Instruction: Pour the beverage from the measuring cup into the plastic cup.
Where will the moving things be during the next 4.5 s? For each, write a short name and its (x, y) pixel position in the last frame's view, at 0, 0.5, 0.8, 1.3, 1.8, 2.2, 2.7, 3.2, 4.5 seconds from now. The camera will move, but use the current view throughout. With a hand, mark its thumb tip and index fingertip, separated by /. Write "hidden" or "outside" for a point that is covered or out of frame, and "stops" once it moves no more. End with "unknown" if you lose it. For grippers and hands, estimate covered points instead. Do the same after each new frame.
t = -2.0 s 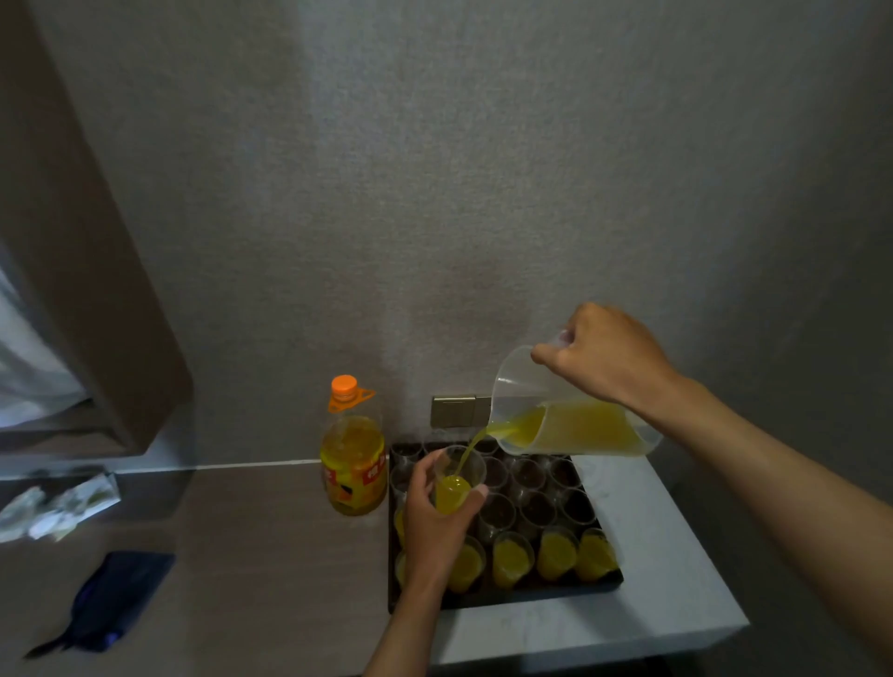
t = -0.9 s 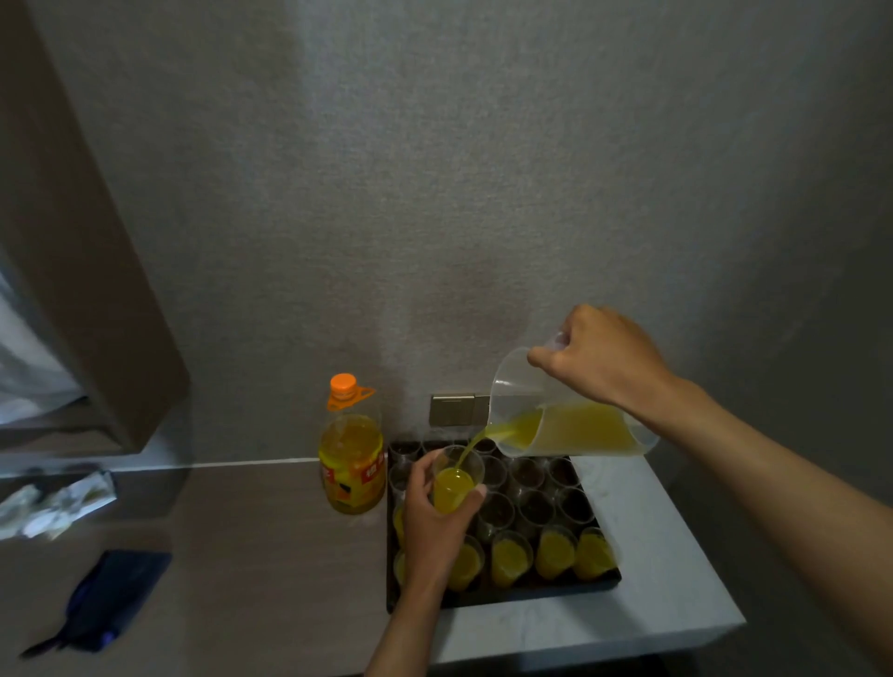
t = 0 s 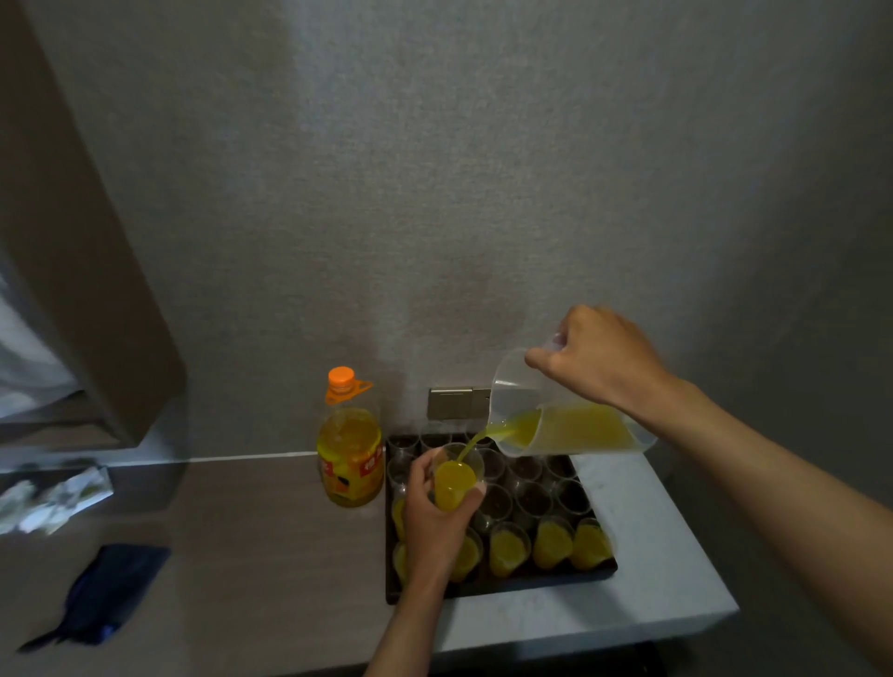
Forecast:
clear measuring jug: (562, 413) (569, 416) (570, 417) (569, 419) (567, 425) (572, 429) (574, 432) (563, 437) (578, 460)
right hand: (527, 351)/(568, 369) (531, 353)/(574, 371) (530, 354)/(574, 371) (529, 356)/(570, 373) (525, 359)/(569, 375) (531, 362)/(576, 377) (532, 365)/(580, 382) (545, 371)/(585, 394) (631, 430)/(632, 466)

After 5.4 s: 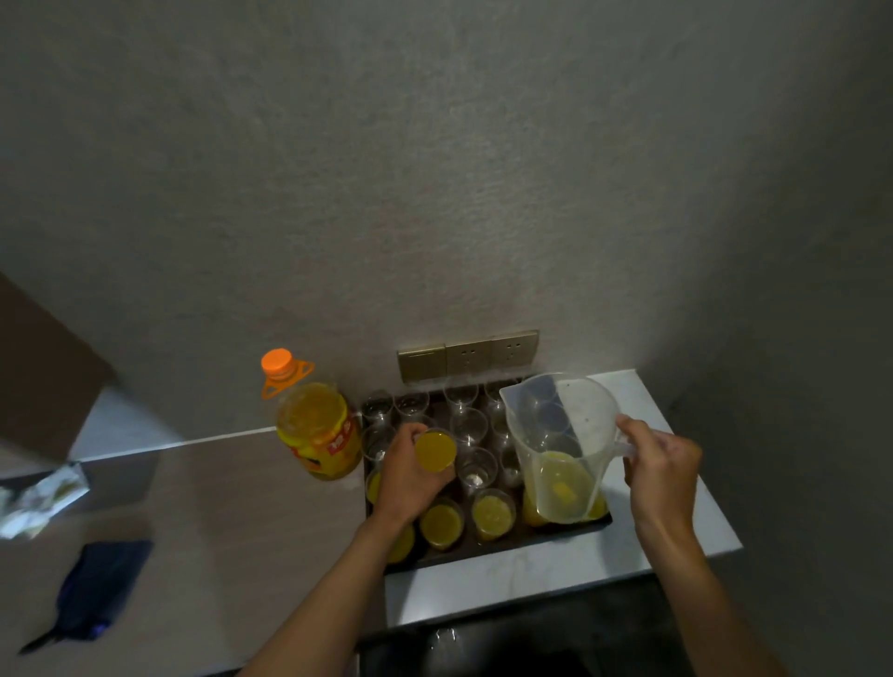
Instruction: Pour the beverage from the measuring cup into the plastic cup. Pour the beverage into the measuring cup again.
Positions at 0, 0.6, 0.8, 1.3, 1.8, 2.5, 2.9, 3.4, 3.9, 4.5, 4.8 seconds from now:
clear measuring jug: (561, 444) (554, 450) (555, 450) (557, 454) (554, 471) (477, 477) (372, 488) (269, 488) (286, 496) (313, 498) (318, 507)
small clear plastic cup: (435, 451) (434, 468) (434, 471) (435, 473) (436, 473) (409, 483) stops
left hand: (456, 473)/(430, 433) (450, 488)/(427, 457) (453, 491)/(428, 461) (455, 492)/(424, 456) (458, 494)/(428, 457) (404, 497)/(391, 459) (325, 516)/(325, 488) (293, 542)/(224, 482) (302, 531)/(261, 480) (323, 540)/(292, 479) (325, 558)/(301, 487)
right hand: (621, 418)/(622, 460) (609, 423)/(607, 460) (609, 424)/(608, 460) (612, 430)/(608, 467) (608, 444)/(607, 483) (532, 456)/(535, 504) (420, 468)/(424, 515) (296, 483)/(292, 526) (305, 507)/(298, 484) (314, 526)/(335, 491) (315, 540)/(336, 505)

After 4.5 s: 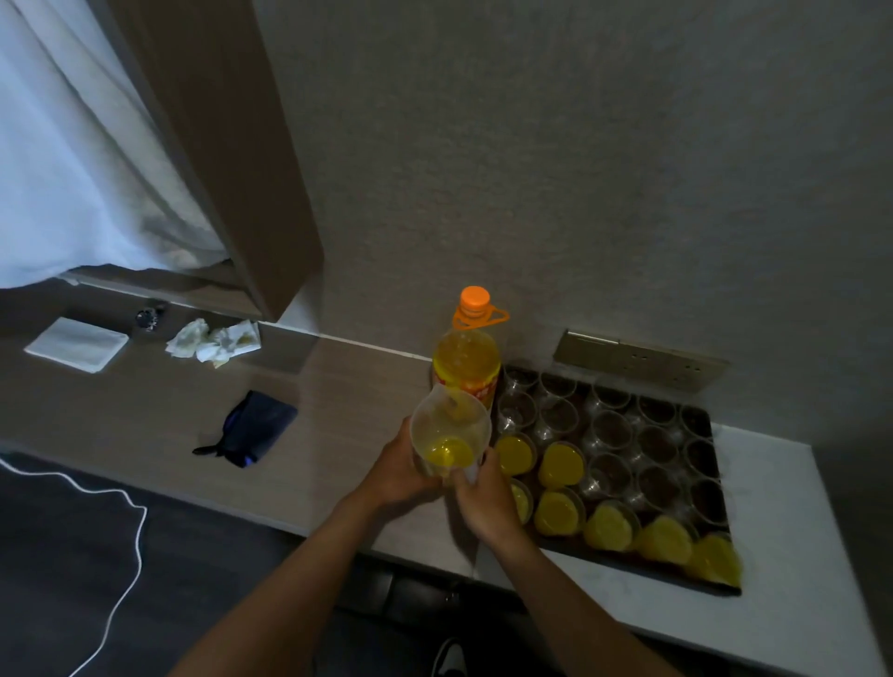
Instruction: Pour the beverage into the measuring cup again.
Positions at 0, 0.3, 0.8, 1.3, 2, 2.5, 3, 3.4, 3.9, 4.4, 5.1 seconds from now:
large orange drink bottle: (467, 359) (467, 359) (467, 359) (467, 359) (464, 356) (464, 360) (459, 376) (457, 379) (464, 332) (498, 287) (536, 377)
orange bottle cap: (474, 299) (474, 299) (474, 299) (474, 299) (477, 301) (484, 300) (504, 300) (512, 291) (504, 224) (576, 77) (546, 182)
left hand: (460, 478)/(448, 411) (455, 494)/(452, 422) (396, 453)/(394, 422) (432, 370)/(437, 356) (470, 300)/(483, 287) (494, 301)/(474, 281) (523, 296)/(478, 307) (524, 285)/(526, 315) (509, 181)/(501, 240) (577, 2)/(558, 113) (539, 119)/(549, 208)
right hand: (453, 461)/(474, 438) (453, 475)/(473, 451) (462, 464)/(499, 420) (453, 394)/(496, 365) (437, 356)/(480, 326) (442, 354)/(478, 323) (445, 348)/(489, 331) (458, 348)/(474, 344) (444, 314)/(515, 276) (452, 337)/(551, 277) (512, 445)/(581, 339)

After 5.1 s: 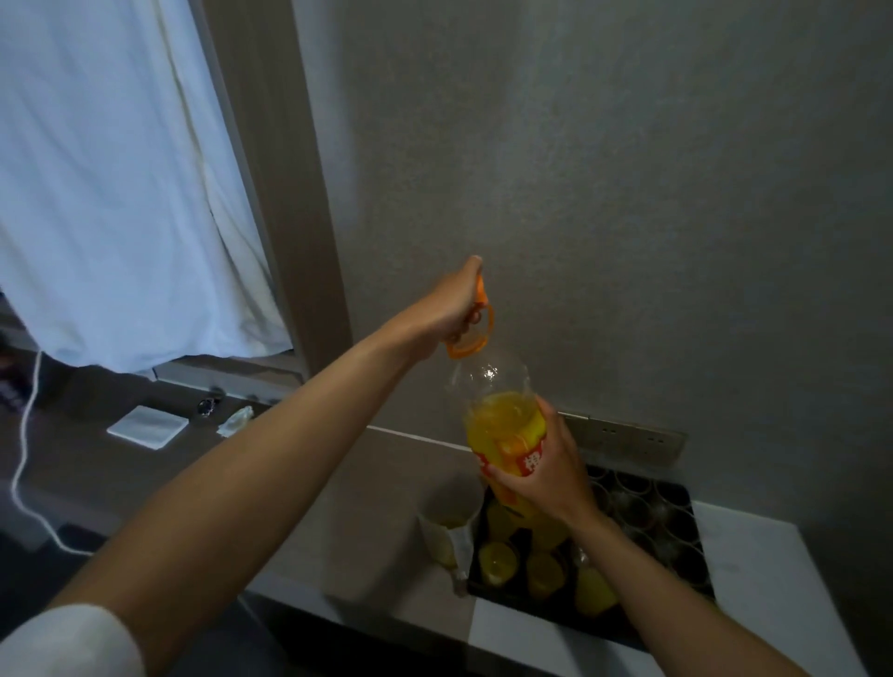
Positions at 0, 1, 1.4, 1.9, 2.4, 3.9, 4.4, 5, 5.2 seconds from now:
large orange drink bottle: (502, 423) (571, 482) (577, 481) (577, 478) (570, 478) (567, 470) (567, 469) stops
orange bottle cap: (480, 286) (483, 385) (487, 396) (491, 400) (489, 407) (482, 401) (484, 401) (485, 395) (485, 394)
left hand: (475, 256)/(482, 299) (474, 364)/(485, 398) (477, 371)/(489, 406) (482, 377)/(490, 411) (481, 388)/(489, 422) (475, 378)/(485, 411) (474, 378)/(484, 412) (475, 370)/(485, 406) (475, 371)/(486, 404)
right hand: (483, 471)/(531, 393) (587, 538)/(580, 431) (598, 531)/(584, 427) (604, 532)/(583, 429) (598, 530)/(574, 430) (595, 521)/(566, 418) (597, 517)/(567, 417) stops

